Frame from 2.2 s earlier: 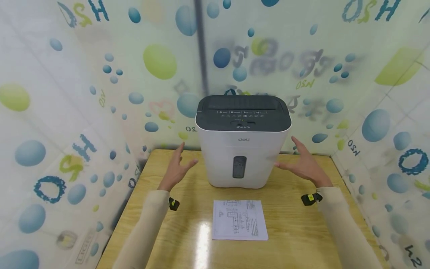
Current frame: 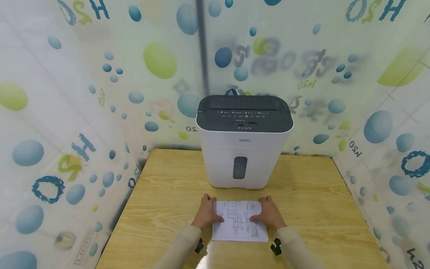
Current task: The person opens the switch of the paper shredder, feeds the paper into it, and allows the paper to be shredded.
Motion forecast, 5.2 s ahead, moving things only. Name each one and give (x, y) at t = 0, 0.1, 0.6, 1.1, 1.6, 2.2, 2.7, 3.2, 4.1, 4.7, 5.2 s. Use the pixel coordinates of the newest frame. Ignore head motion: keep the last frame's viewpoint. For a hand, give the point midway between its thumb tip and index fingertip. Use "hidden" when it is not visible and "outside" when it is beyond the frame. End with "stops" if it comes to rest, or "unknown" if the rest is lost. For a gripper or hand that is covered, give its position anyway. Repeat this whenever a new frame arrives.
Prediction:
printed paper sheet: (239, 220) (239, 220) (239, 220) (239, 220) (239, 218) (239, 218) (238, 216) (240, 209) (241, 186) (241, 170) (243, 159)
left hand: (216, 209) (216, 209) (217, 210) (216, 204) (219, 208) (216, 203) (215, 204) (215, 199) (214, 176) (210, 163) (207, 153)
right hand: (252, 210) (252, 209) (251, 210) (251, 210) (253, 209) (255, 210) (256, 206) (258, 196) (260, 176) (264, 163) (267, 152)

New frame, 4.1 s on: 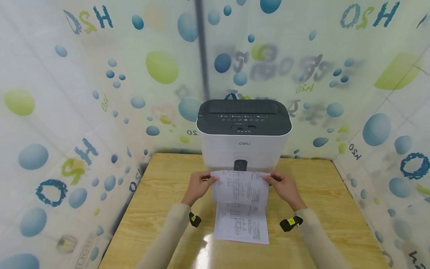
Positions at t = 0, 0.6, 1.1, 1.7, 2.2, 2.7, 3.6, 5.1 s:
printed paper sheet: (241, 188) (241, 172) (242, 162) (243, 144) (244, 123) (245, 100) (246, 92) (244, 102)
left hand: (214, 179) (210, 166) (207, 156) (209, 137) (209, 111) (211, 86) (217, 80) (216, 97)
right hand: (260, 179) (263, 165) (266, 154) (272, 133) (276, 109) (276, 85) (271, 78) (266, 95)

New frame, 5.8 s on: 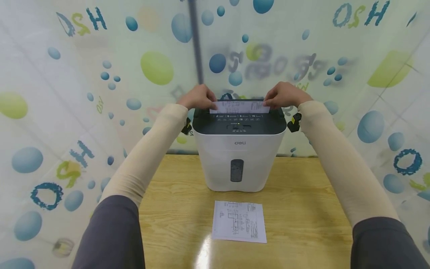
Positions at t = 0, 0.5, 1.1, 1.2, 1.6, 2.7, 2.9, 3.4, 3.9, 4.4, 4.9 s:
left hand: (212, 107) (218, 95) (202, 83) (197, 84) (182, 93) (183, 151) (186, 161) (193, 180) (207, 201) (214, 211) (215, 213)
right hand: (260, 104) (251, 101) (263, 95) (267, 95) (279, 102) (283, 152) (280, 162) (271, 178) (258, 197) (253, 208) (249, 212)

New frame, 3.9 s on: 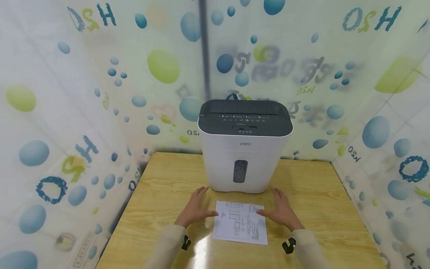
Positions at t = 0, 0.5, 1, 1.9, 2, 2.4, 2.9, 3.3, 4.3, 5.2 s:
printed paper sheet: (241, 223) (240, 222) (240, 222) (242, 224) (242, 222) (242, 219) (241, 210) (241, 201) (241, 177) (240, 148)
left hand: (209, 200) (216, 211) (217, 213) (218, 217) (217, 216) (218, 211) (216, 201) (215, 191) (211, 165) (204, 139)
right hand: (261, 199) (255, 209) (252, 213) (254, 210) (255, 209) (259, 208) (260, 201) (261, 193) (262, 169) (268, 140)

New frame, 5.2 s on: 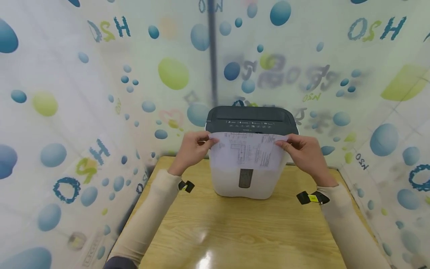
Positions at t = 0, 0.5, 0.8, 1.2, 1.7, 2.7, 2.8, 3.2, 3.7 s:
printed paper sheet: (247, 152) (247, 132) (248, 118) (249, 104) (251, 97) (252, 104) (253, 104) (252, 108) (251, 112)
left hand: (211, 143) (213, 121) (213, 108) (217, 94) (221, 87) (224, 96) (224, 97) (224, 104) (220, 113)
right hand: (274, 145) (276, 124) (276, 109) (277, 96) (276, 85) (275, 96) (275, 98) (273, 104) (272, 112)

